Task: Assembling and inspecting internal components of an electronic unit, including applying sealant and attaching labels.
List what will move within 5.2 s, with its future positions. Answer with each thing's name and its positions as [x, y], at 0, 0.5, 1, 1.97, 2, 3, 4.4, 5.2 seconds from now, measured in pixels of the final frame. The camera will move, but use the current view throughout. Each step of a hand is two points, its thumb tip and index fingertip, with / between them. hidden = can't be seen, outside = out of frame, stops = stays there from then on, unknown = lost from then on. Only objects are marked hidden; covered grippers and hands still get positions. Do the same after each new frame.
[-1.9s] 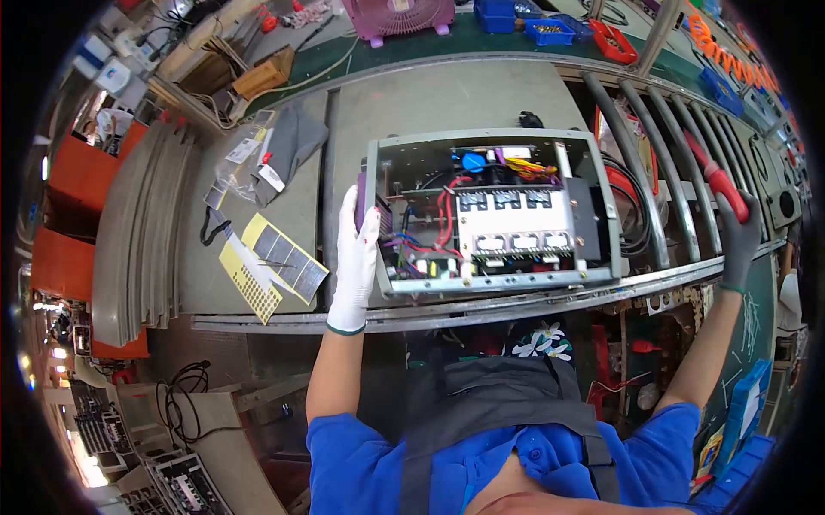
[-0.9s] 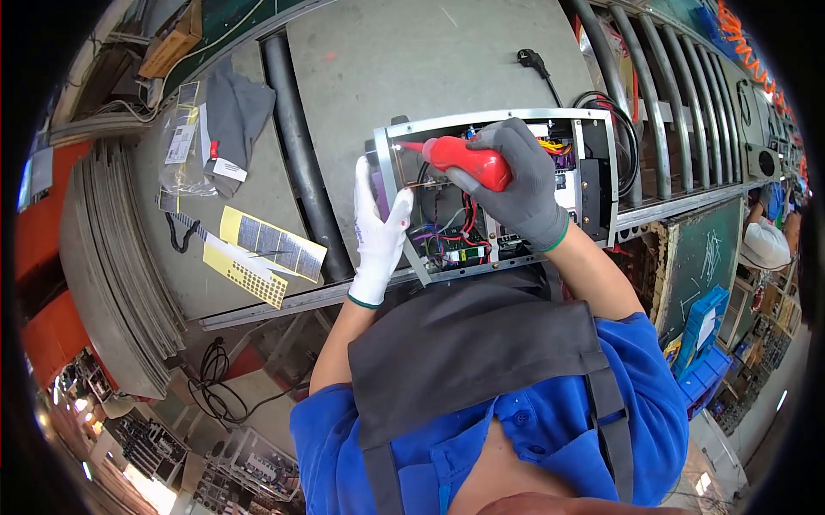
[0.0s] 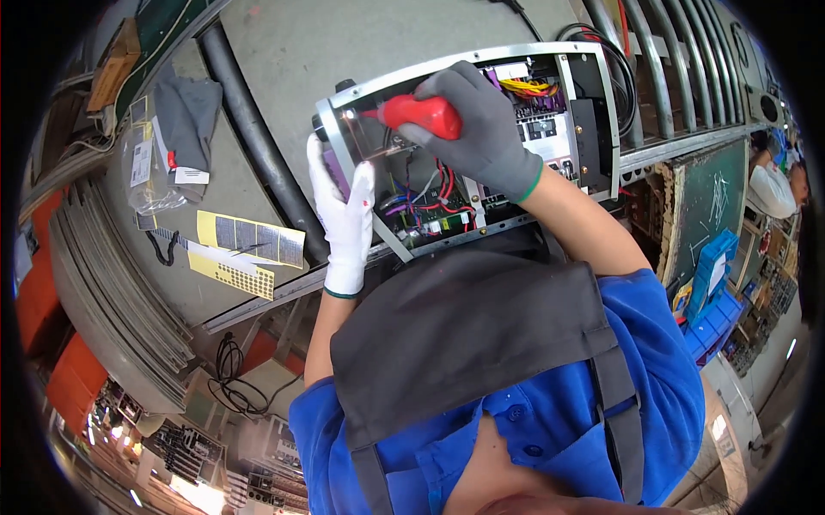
red squeeze bottle of sealant: [419, 115] [412, 117] [413, 105] [475, 110] [475, 110] [428, 115] [579, 113] [481, 130]
open metal electronic unit with power cord: [472, 148] [473, 149] [472, 148] [468, 148] [467, 148] [464, 143] [484, 142] [444, 170]
left hand: [370, 164]/[317, 136] [372, 163]/[321, 136] [369, 162]/[320, 136] [380, 182]/[321, 147] [380, 182]/[321, 146] [380, 188]/[324, 150] [452, 100]/[426, 46] [400, 111]/[361, 66]
right hand: [407, 129]/[423, 96] [398, 129]/[413, 99] [402, 121]/[419, 86] [471, 117]/[485, 85] [472, 116]/[485, 84] [413, 125]/[425, 95] [559, 112]/[596, 100] [471, 127]/[467, 113]

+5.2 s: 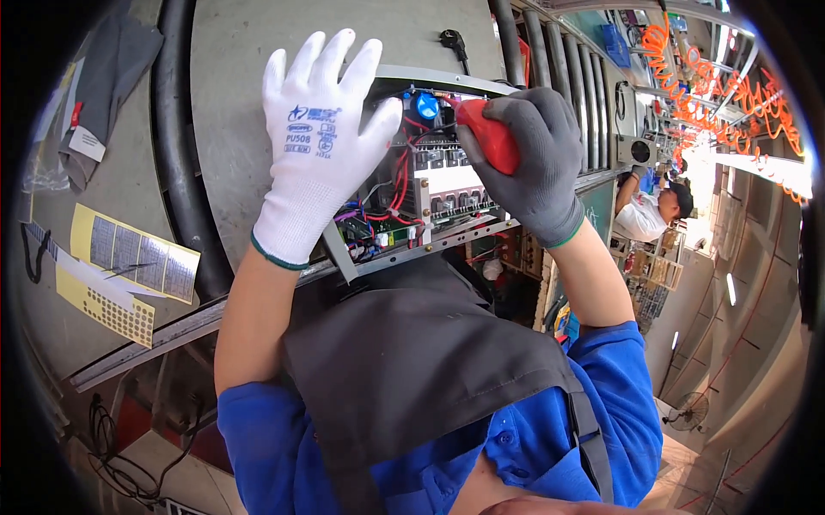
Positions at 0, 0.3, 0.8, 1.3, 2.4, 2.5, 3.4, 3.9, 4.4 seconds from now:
red squeeze bottle of sealant: [487, 131] [490, 131] [482, 148] [554, 136] [555, 141] [557, 142] [521, 177] [532, 183] [545, 195]
open metal electronic unit with power cord: [419, 171] [418, 172] [420, 171] [444, 170] [439, 164] [437, 164] [462, 161] [463, 169] [419, 165]
left hand: [386, 103]/[373, 45] [389, 101]/[375, 47] [384, 100]/[368, 50] [371, 101]/[352, 54] [349, 99]/[346, 55] [348, 99]/[347, 56] [432, 122]/[431, 38] [468, 118]/[493, 80] [481, 102]/[483, 74]
right hand: [469, 129]/[488, 111] [472, 132]/[491, 111] [469, 157]/[478, 135] [552, 131]/[572, 126] [549, 136]/[569, 130] [550, 137]/[571, 133] [538, 177]/[521, 166] [553, 191]/[530, 174] [543, 190]/[571, 185]

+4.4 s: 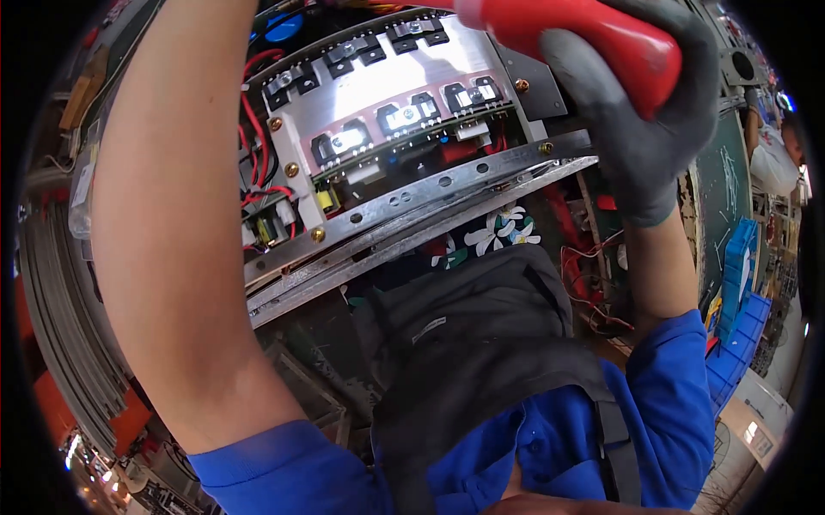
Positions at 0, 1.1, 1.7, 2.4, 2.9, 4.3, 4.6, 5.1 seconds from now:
red squeeze bottle of sealant: [574, 32] [470, 53] [440, 4] [243, 325] [231, 335] [255, 247] [239, 269] [270, 280]
open metal electronic unit with power cord: [380, 109] [373, 114] [333, 116] [269, 142] [279, 139] [300, 125] [301, 120] [305, 115]
left hand: outside outside outside [153, 243]/[128, 199] [159, 237]/[131, 197] stops
right hand: [559, 22]/outside [373, 29]/outside [400, 23]/outside [251, 334]/[221, 297] [226, 339]/[206, 311] [237, 278]/[232, 185] [225, 288]/[197, 224] [247, 292]/[233, 230]

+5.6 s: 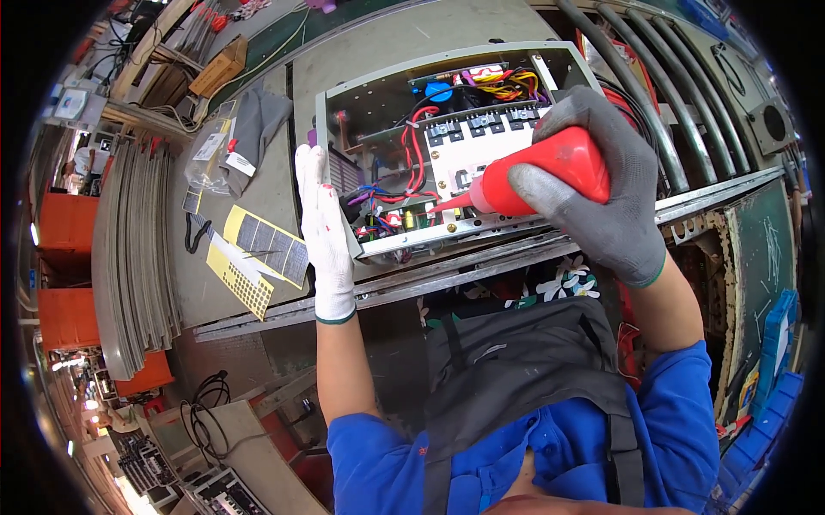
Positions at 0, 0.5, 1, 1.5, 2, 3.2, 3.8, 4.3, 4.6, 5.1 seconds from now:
red squeeze bottle of sealant: [541, 175] [532, 178] [536, 198] [667, 160] [624, 114] [627, 2] outside outside outside outside
open metal electronic unit with power cord: [467, 145] [467, 145] [467, 145] [482, 152] [472, 94] [474, 17] [470, 12] [463, 20] outside outside
right hand: [526, 178]/[545, 142] [509, 188]/[532, 143] [513, 204]/[539, 165] [702, 162]/[682, 148] [657, 109]/[626, 99] outside outside outside outside outside

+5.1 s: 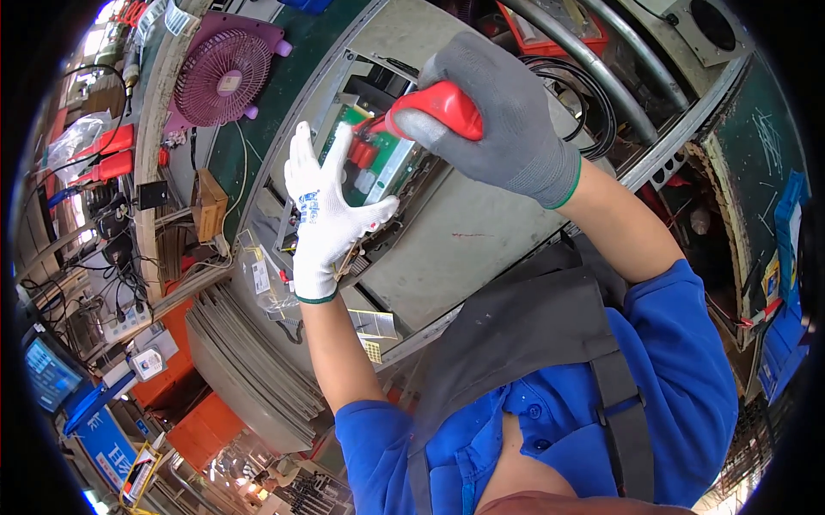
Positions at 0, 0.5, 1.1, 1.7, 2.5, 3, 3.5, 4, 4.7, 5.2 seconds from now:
red squeeze bottle of sealant: [433, 112] [432, 103] [471, 149] [453, 199] [394, 282] [359, 244] [421, 111] [298, 225] [267, 226] [271, 227]
open metal electronic unit with power cord: [363, 165] [365, 160] [364, 223] [383, 202] [385, 207] [379, 212] [317, 188] [333, 161] stops
left hand: [393, 203]/[347, 127] [396, 200]/[350, 126] [294, 263]/[280, 241] [414, 294]/[384, 268] [393, 281]/[379, 277] [391, 280]/[361, 272] [296, 244]/[277, 222] [250, 202]/[248, 185] [259, 196]/[251, 182] [259, 190]/[251, 178]
right hand: [404, 126]/[426, 81] [397, 122]/[411, 70] [477, 118]/[473, 95] [447, 190]/[456, 155] [392, 286]/[384, 270] [352, 264]/[346, 231] [433, 79]/[413, 61] [306, 229]/[281, 214] [271, 228]/[255, 219] [275, 232]/[256, 214]

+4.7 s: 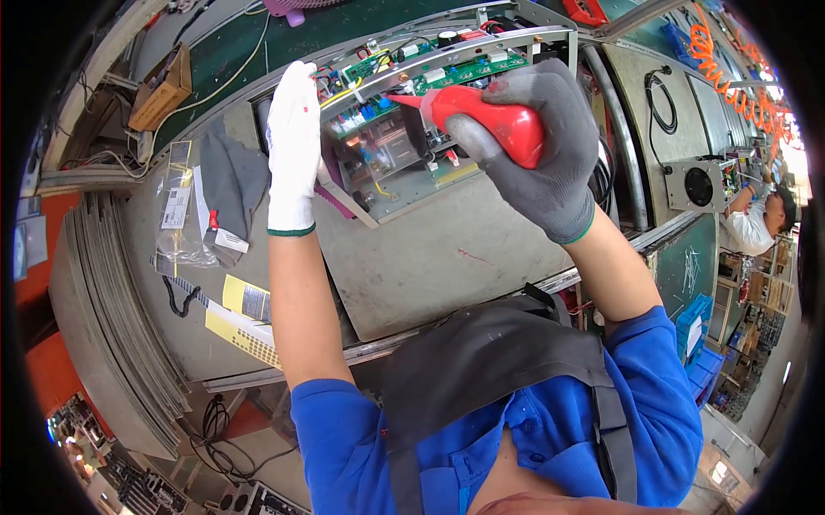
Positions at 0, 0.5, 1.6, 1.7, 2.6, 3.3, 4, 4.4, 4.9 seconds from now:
red squeeze bottle of sealant: [482, 120] [463, 124] [463, 130] [466, 125] [413, 142] [604, 178] [583, 164] [554, 246] [503, 271]
open metal electronic unit with power cord: [432, 116] [430, 116] [433, 115] [432, 115] [430, 117] [490, 170] [517, 188] [501, 191] [501, 197]
left hand: [310, 88]/[308, 68] [316, 83]/[309, 64] [312, 83]/[309, 66] [311, 83]/[310, 65] [315, 86]/[308, 65] [400, 248]/[367, 191] [399, 226]/[408, 185] [389, 231]/[397, 213] [387, 234]/[391, 217]
right hand: [457, 125]/[497, 101] [444, 133]/[477, 94] [438, 138]/[474, 108] [442, 134]/[477, 104] [394, 158]/[412, 130] [644, 157]/[616, 133] [617, 147]/[592, 135] [533, 258]/[570, 227] [482, 283]/[515, 272]

